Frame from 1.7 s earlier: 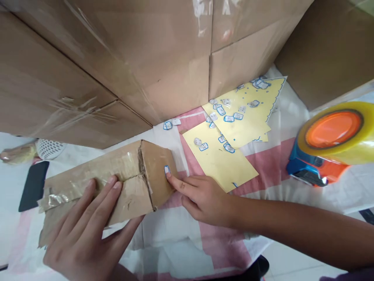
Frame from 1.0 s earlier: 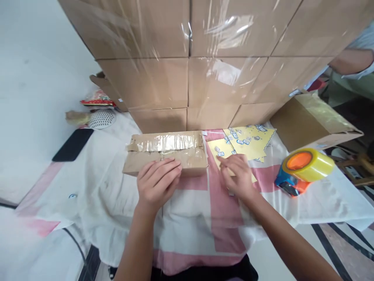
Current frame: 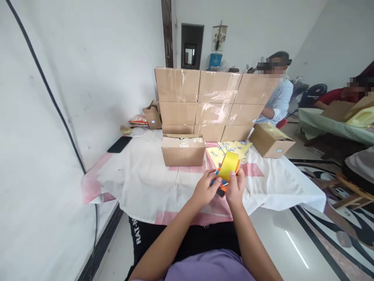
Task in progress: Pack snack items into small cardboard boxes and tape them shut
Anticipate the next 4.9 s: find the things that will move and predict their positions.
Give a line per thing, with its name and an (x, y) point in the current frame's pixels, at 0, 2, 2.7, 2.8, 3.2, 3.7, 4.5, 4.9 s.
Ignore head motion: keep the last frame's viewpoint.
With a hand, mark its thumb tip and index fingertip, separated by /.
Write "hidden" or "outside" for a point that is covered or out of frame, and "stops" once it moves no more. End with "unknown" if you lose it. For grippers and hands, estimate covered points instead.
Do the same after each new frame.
orange and blue tape dispenser with yellow roll: (226, 173) (258, 166) stops
strip of clear tape: hidden hidden (199, 183) (197, 180) (192, 178) (190, 130) (186, 146) (186, 145)
left hand: (220, 180)/(223, 179) (187, 161)/(186, 156) (201, 174)/(200, 175) (200, 175)/(200, 174) (194, 182)/(193, 176) (191, 211)/(191, 216) (181, 153)/(182, 155) (187, 159)/(183, 146)
right hand: (234, 170)/(231, 171) (267, 153)/(275, 157) (205, 168)/(202, 171) (205, 170)/(203, 172) (195, 167)/(195, 172) (194, 127)/(193, 132) (187, 133)/(188, 135) (186, 136)/(188, 138)

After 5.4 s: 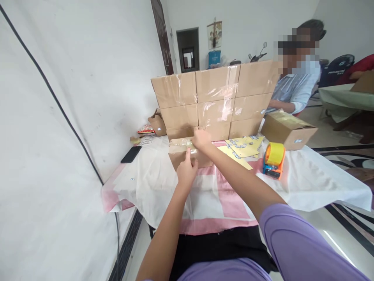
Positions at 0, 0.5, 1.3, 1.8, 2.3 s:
small taped cardboard box: (191, 153) (190, 153) (197, 150) (194, 150) (312, 129)
left hand: (196, 162)/(188, 149) (200, 165)/(187, 152) (203, 169)/(194, 157) (198, 169)/(197, 172) (203, 178)/(197, 186)
right hand: (193, 137)/(195, 132) (190, 139)/(194, 141) (205, 153)/(216, 134) (202, 156)/(213, 133) (302, 154)/outside

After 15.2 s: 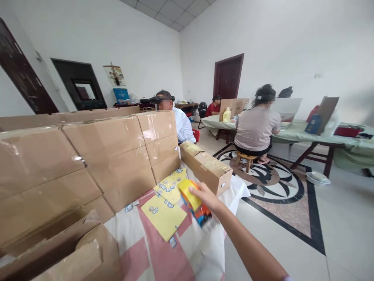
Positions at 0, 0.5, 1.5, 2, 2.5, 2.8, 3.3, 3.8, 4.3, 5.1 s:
small taped cardboard box: (64, 254) (64, 254) outside outside outside outside outside outside outside outside
orange and blue tape dispenser with yellow roll: (195, 201) (202, 199) (201, 195) stops
strip of clear tape: hidden (23, 277) (28, 276) (68, 255) (73, 255) (77, 250) hidden hidden hidden hidden
right hand: (189, 189)/(188, 194) (200, 186)/(198, 191) (91, 249)/(83, 245) (97, 246)/(86, 246) (96, 247)/(85, 246) (96, 247)/(86, 248) (141, 210)/(134, 205) (155, 213)/(159, 214) (155, 214)/(153, 211) (153, 212)/(153, 211)

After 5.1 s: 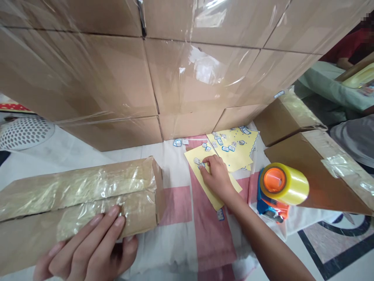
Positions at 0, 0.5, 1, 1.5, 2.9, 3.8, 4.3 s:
small taped cardboard box: (79, 209) (82, 207) (72, 213) (72, 212) (76, 209) (72, 209) (75, 213)
yellow sticker sheet: (210, 178) (210, 178) (210, 178) (210, 178) (210, 178) (210, 173) (213, 162)
left hand: (125, 232)/(124, 220) (124, 236)/(131, 225) (125, 233)/(126, 220) (124, 232)/(128, 220) (124, 233)/(129, 220) (121, 231)/(128, 216) (126, 228)/(128, 217)
right hand: (203, 166)/(203, 164) (206, 168)/(203, 165) (205, 167)/(203, 163) (206, 166)/(205, 163) (212, 165)/(206, 163) (208, 161)/(206, 160) (209, 160)/(208, 166)

